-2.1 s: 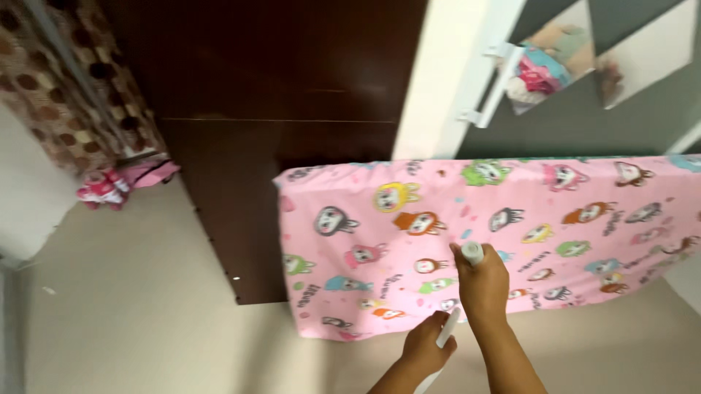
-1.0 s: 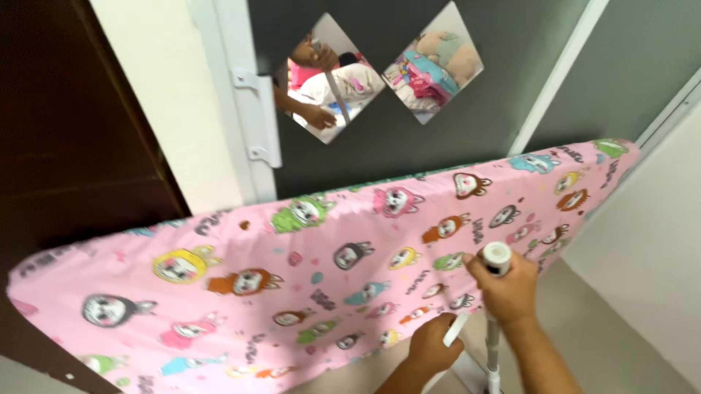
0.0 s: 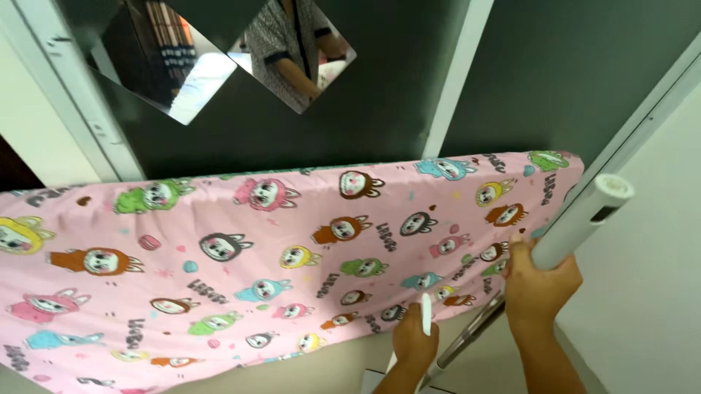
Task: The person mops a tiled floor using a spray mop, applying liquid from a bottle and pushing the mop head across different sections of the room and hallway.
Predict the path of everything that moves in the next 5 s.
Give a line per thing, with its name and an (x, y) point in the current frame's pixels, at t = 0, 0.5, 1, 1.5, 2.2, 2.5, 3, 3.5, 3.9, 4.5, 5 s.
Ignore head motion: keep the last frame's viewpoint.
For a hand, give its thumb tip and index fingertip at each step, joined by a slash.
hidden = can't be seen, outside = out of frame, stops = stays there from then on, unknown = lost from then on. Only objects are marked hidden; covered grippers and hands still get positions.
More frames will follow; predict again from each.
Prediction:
grey flat mop with metal pole: (476, 326) (544, 315) (680, 336) outside outside outside outside outside outside (694, 259) outside
white spray bottle: (418, 339) (437, 320) (482, 366) (507, 382) outside (645, 388) (656, 385) (631, 336) (643, 352) (646, 306) (659, 316)
left hand: (432, 324)/(422, 310) (447, 313)/(438, 301) (512, 353)/(500, 340) (537, 366)/(523, 359) outside/(673, 383) (658, 380)/(658, 360) outside (687, 340)/(679, 327) outside/(698, 345) (659, 303)/(653, 298) (674, 315)/(662, 312)
right hand: (514, 234)/(525, 245) (603, 236)/(618, 242) outside outside outside outside outside outside outside outside outside

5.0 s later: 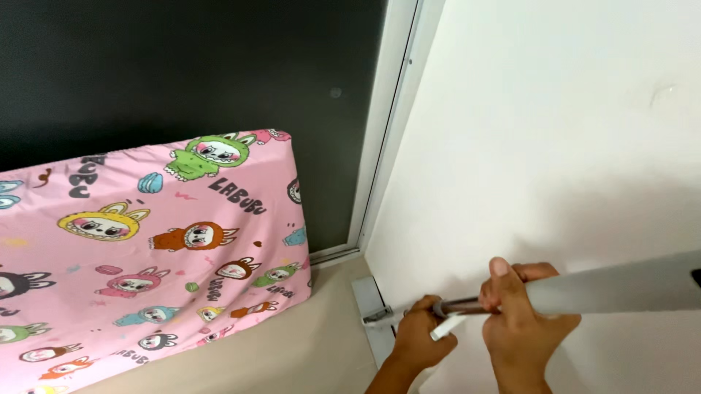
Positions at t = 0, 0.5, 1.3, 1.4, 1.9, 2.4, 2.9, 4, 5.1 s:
grey flat mop with metal pole: (458, 306) (466, 298) (381, 319) (323, 301) (132, 370) (312, 354) (431, 300) outside (430, 310)
white spray bottle: (436, 339) (437, 326) (356, 385) (306, 383) outside outside (412, 349) outside (392, 354)
left hand: (448, 339)/(444, 332) (455, 327)/(450, 303) (371, 384)/(376, 340) (320, 382)/(325, 343) outside/(168, 374) (321, 383)/(312, 369) (426, 336)/(425, 326) outside (453, 346)/(447, 322)
right hand: (501, 263)/(507, 283) (519, 249)/(517, 270) (316, 304)/(327, 320) (235, 302)/(250, 316) (47, 311)/(59, 338) (431, 264)/(458, 279) (653, 162)/(627, 223) outside (436, 246)/(450, 244)

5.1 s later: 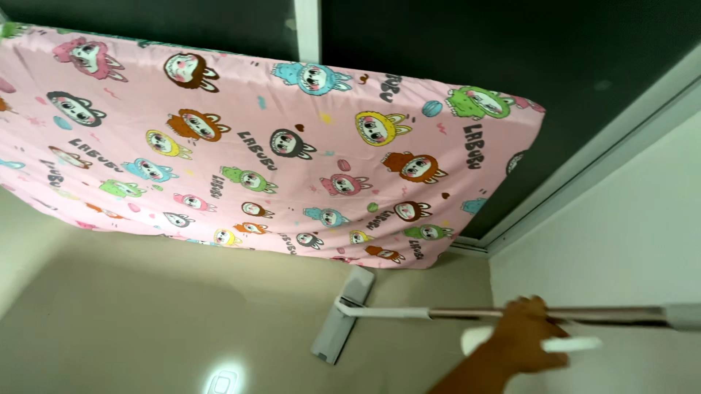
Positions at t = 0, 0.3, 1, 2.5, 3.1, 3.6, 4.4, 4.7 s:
grey flat mop with metal pole: (564, 315) (537, 343) (196, 276) (295, 297) (108, 300) outside (99, 330) (87, 350)
white spray bottle: (487, 341) (459, 362) (201, 312) (194, 389) (154, 376) (92, 378) (159, 352) (160, 355)
left hand: (559, 363)/(559, 339) (531, 389)/(528, 376) (217, 299)/(206, 278) (153, 360)/(149, 375) (127, 342)/(123, 352) (52, 353)/(40, 360) (137, 323)/(134, 331) (131, 317)/(127, 327)
right hand: (628, 253)/(645, 257) (643, 269)/(660, 274) (253, 231)/(259, 237) (430, 243)/(431, 257) (195, 269)/(197, 277) (46, 340)/(53, 341) (178, 261)/(196, 285) (162, 302)/(183, 305)

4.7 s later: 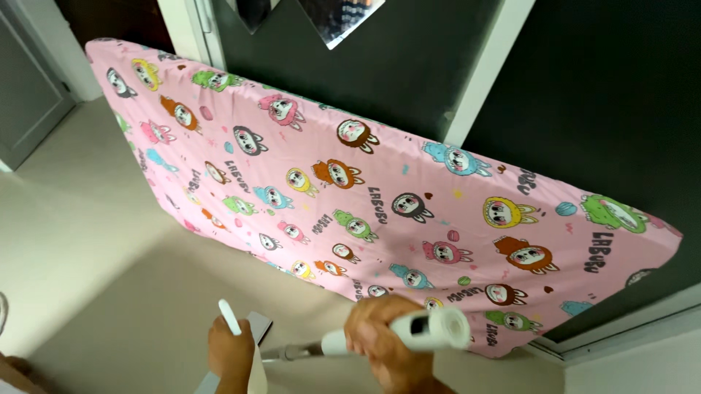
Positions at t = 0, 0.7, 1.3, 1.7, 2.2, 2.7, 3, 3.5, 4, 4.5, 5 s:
grey flat mop with metal pole: (307, 350) (218, 297) (82, 251) (28, 240) (45, 214) (40, 204) (36, 192) outside outside outside outside
white spray bottle: (252, 367) (210, 351) (109, 341) (90, 338) (104, 327) (87, 302) (93, 292) (52, 251) outside outside outside
left hand: (241, 323)/(233, 330) (201, 297)/(194, 293) (102, 305)/(95, 306) (91, 301)/(81, 303) (95, 290)/(82, 292) (81, 267)/(70, 264) (84, 257)/(76, 259) (43, 214)/(34, 211) outside outside outside
right hand: (368, 331)/(376, 337) (278, 282)/(283, 292) (116, 264)/(120, 269) (41, 255)/(53, 261) (89, 221)/(98, 225) (78, 216)/(81, 216) (84, 198)/(92, 199) (25, 146)/(30, 154) outside outside outside

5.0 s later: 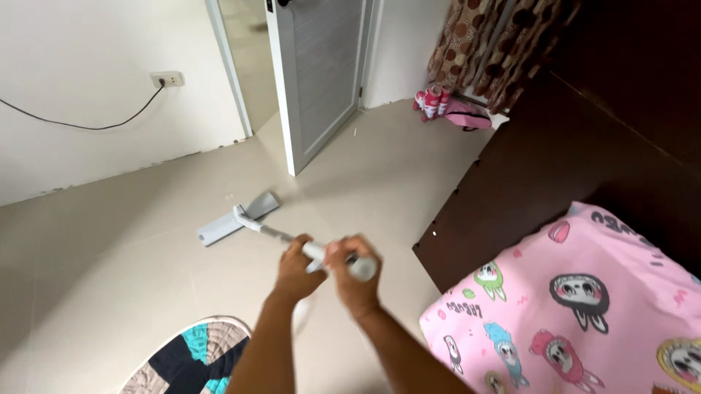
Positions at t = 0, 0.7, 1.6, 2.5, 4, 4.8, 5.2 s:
grey flat mop with metal pole: (287, 239) (243, 207) (183, 154) (174, 184) (102, 177) (30, 188) (26, 204)
white spray bottle: (300, 306) (246, 284) (202, 222) (191, 253) (112, 262) (52, 262) (44, 276)
left hand: (326, 271)/(323, 257) (271, 251)/(268, 241) (228, 197)/(213, 176) (216, 221)/(204, 217) (146, 220)/(152, 210) (91, 237)/(93, 211) (87, 242)/(90, 229)
right hand: (335, 243)/(338, 254) (240, 174)/(252, 187) (201, 165)/(207, 173) (156, 158)/(168, 169) (79, 118)/(88, 133) outside outside

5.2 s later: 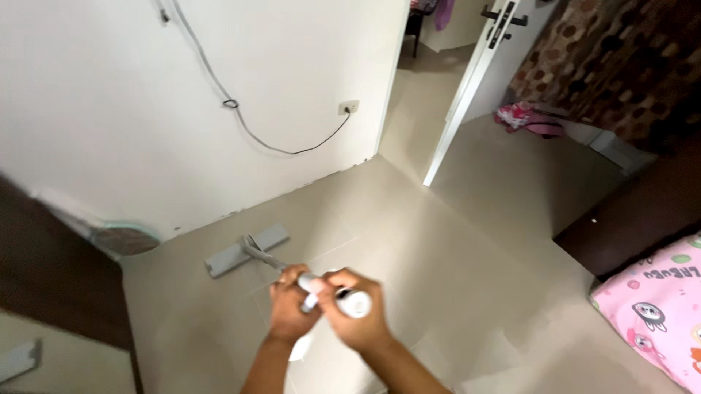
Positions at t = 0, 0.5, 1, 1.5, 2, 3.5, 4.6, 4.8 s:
grey flat mop with metal pole: (302, 278) (345, 331) (230, 314) (192, 286) (164, 307) (251, 298) (347, 325) (321, 312)
white spray bottle: (300, 339) (343, 386) (265, 381) (218, 359) (209, 377) (265, 326) (288, 347) (276, 344)
left hand: (324, 301)/(319, 289) (368, 343)/(360, 333) (282, 338)/(273, 325) (243, 320)/(233, 307) (228, 321)/(219, 304) (280, 319)/(279, 307) (360, 343)/(353, 336) (337, 336)/(335, 318)
right hand: (317, 288)/(322, 295) (412, 306)/(422, 317) (273, 343)/(287, 351) (212, 324)/(226, 338) (179, 311)/(193, 321) (270, 276)/(278, 276) (399, 309)/(424, 314) (350, 327)/(366, 337)

